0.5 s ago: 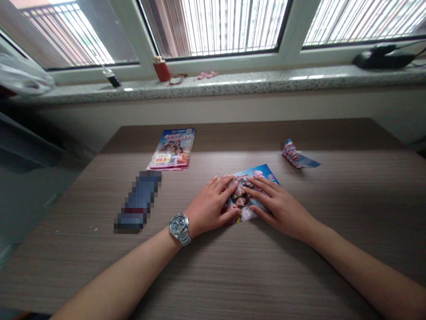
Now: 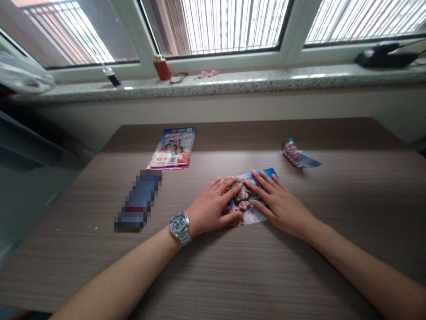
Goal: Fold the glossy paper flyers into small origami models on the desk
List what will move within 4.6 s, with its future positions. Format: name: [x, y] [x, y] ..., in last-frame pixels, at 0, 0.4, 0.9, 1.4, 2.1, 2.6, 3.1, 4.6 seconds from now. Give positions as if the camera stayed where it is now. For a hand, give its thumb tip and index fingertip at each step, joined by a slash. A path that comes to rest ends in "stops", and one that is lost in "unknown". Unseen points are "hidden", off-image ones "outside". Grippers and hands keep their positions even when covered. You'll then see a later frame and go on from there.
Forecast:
colorful glossy paper flyer: [245, 197] [246, 198] [246, 198] [247, 183] [245, 190] [241, 186] stops
left hand: [242, 216]/[246, 187] [242, 216]/[246, 187] [237, 204]/[245, 187] [237, 203]/[239, 184] [235, 206]/[242, 185] [233, 202]/[238, 183] [235, 212]/[242, 190] [236, 209]/[243, 202]
right hand: [252, 202]/[246, 182] [254, 198]/[250, 179] [257, 198]/[251, 179] [254, 209]/[244, 190] [258, 216]/[243, 197] [258, 223]/[245, 204] [259, 222]/[246, 205] [267, 204]/[257, 198]

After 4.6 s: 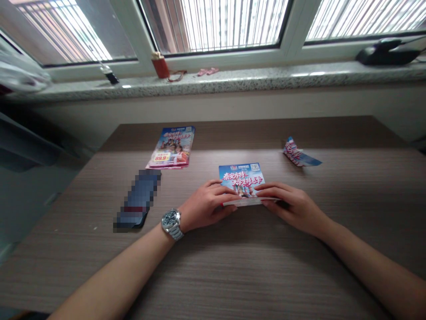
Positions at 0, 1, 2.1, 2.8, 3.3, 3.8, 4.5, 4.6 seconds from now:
colorful glossy paper flyer: [243, 185] [244, 189] [250, 200] stops
left hand: [236, 209]/[243, 201] [233, 200]/[238, 178] [235, 199]/[238, 183] [234, 192]/[234, 180] stops
right hand: [267, 204]/[257, 198] [263, 197]/[260, 183] [262, 196]/[259, 184] [262, 192]/[261, 184] stops

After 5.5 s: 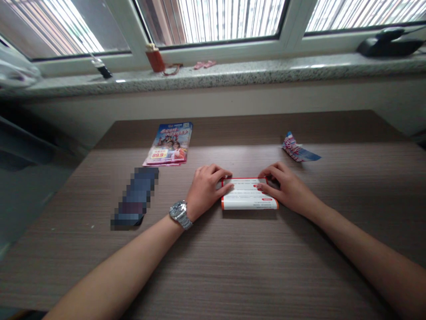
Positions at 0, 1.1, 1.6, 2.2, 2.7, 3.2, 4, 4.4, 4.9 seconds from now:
left hand: [233, 186]/[232, 177] [233, 186]/[236, 181] [231, 182]/[236, 176] [251, 215]/[254, 193] [249, 217]/[253, 193] [241, 205]/[252, 194] stops
right hand: [260, 185]/[259, 180] [260, 187]/[251, 181] [259, 186]/[250, 182] [258, 186]/[249, 181] [259, 186]/[250, 180] [260, 186]/[250, 181] [261, 186]/[251, 180] [265, 183]/[253, 176] [262, 231]/[250, 210]

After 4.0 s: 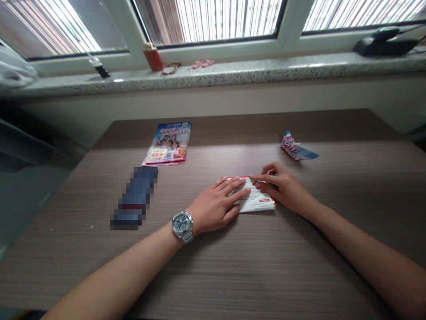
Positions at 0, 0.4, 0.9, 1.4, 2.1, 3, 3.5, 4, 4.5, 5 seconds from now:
right hand: [260, 185]/[250, 179] [263, 181]/[252, 175] [261, 229]/[249, 208] [278, 225]/[261, 207] [286, 223]/[267, 207] [270, 210]/[259, 208] [270, 190]/[265, 189] [257, 177]/[254, 178] [246, 194]/[238, 175] [243, 198]/[238, 176]

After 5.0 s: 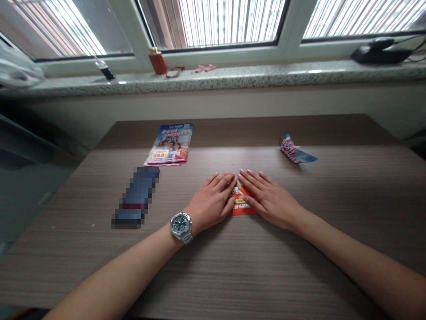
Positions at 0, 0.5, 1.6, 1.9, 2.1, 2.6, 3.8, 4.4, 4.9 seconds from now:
colorful glossy paper flyer: [240, 196] [240, 196] [244, 195] [245, 195] [246, 194] [246, 194] [247, 195] [253, 194] [250, 202]
left hand: [236, 200]/[239, 179] [228, 197]/[233, 179] [231, 198]/[241, 181] [236, 220]/[245, 192] [234, 214]/[244, 193] [233, 216]/[244, 193] [233, 207]/[241, 192] [233, 194]/[242, 189] [232, 190]/[236, 182]
right hand: [244, 199]/[238, 177] [244, 200]/[238, 177] [259, 197]/[253, 173] [260, 196]/[254, 173] [262, 199]/[255, 173] [262, 214]/[250, 195] [264, 215]/[252, 202] [269, 199]/[262, 192] [268, 190]/[265, 186]

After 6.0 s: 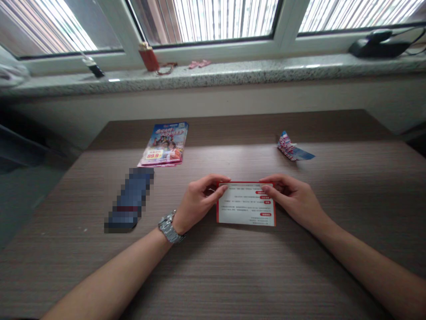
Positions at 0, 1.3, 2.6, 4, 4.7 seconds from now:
colorful glossy paper flyer: [246, 203] [245, 193] [239, 181] [239, 177] [241, 183]
left hand: [227, 189]/[230, 183] [240, 215]/[250, 204] [242, 218]/[252, 196] [227, 208]/[233, 194] [237, 220]/[236, 189]
right hand: [264, 189]/[260, 185] [261, 182]/[258, 180] [261, 184]/[255, 165] [259, 208]/[246, 196] [252, 223]/[239, 208]

